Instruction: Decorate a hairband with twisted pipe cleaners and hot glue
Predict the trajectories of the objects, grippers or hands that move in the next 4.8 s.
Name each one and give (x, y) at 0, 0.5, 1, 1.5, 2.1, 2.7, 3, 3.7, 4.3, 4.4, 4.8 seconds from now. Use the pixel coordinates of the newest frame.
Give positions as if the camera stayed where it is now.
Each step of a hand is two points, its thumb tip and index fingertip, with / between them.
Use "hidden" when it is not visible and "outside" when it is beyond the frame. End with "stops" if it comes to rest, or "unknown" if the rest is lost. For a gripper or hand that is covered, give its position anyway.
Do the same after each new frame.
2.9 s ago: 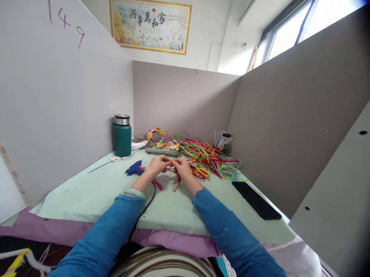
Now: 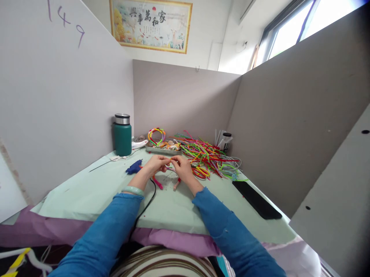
small orange pipe cleaner ornament: (171, 159) (170, 161) (172, 159) (172, 159) (171, 161) (169, 159) (151, 149) (142, 142) (148, 154) stops
blue hot glue gun: (135, 168) (135, 168) (135, 168) (135, 168) (135, 168) (135, 168) (142, 172) (159, 146) (163, 153) (162, 155) (161, 156)
left hand: (173, 161)/(170, 163) (172, 163)/(168, 165) (172, 161)/(171, 163) (172, 161)/(170, 163) (173, 161)/(169, 163) (170, 159)/(166, 161) (152, 148)/(150, 151) (141, 142)/(140, 143) (150, 153)/(148, 153) stops
right hand: (173, 161)/(170, 160) (171, 164)/(168, 164) (173, 160)/(170, 160) (173, 161)/(170, 160) (173, 162)/(170, 162) (169, 161)/(166, 161) (143, 168)/(147, 166) (158, 151)/(158, 152) (158, 161)/(159, 161) (158, 161)/(160, 164) (158, 161)/(159, 165)

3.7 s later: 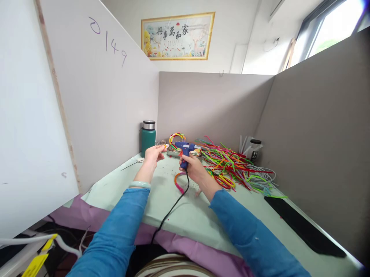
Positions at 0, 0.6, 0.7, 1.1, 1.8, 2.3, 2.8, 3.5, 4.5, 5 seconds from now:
small orange pipe cleaner ornament: (166, 146) (171, 157) (172, 157) (171, 157) (172, 158) (172, 158) (171, 157) (171, 156) (160, 153) (171, 149)
blue hot glue gun: (185, 151) (188, 159) (187, 160) (186, 161) (185, 161) (184, 161) (184, 161) (183, 161) (178, 161) (161, 175)
left hand: (166, 146)/(164, 147) (172, 156)/(171, 157) (172, 157)/(171, 157) (173, 157)/(171, 157) (174, 156)/(172, 157) (173, 156)/(172, 157) (172, 156)/(170, 157) (173, 155)/(171, 157) (163, 152)/(160, 153) (173, 149)/(171, 150)
right hand: (182, 156)/(182, 157) (182, 166)/(182, 166) (182, 166)/(183, 169) (181, 165)/(182, 169) (180, 166)/(182, 171) (179, 166)/(182, 171) (180, 167)/(182, 171) (179, 167)/(181, 171) (173, 166)/(176, 169) (165, 171)/(167, 169)

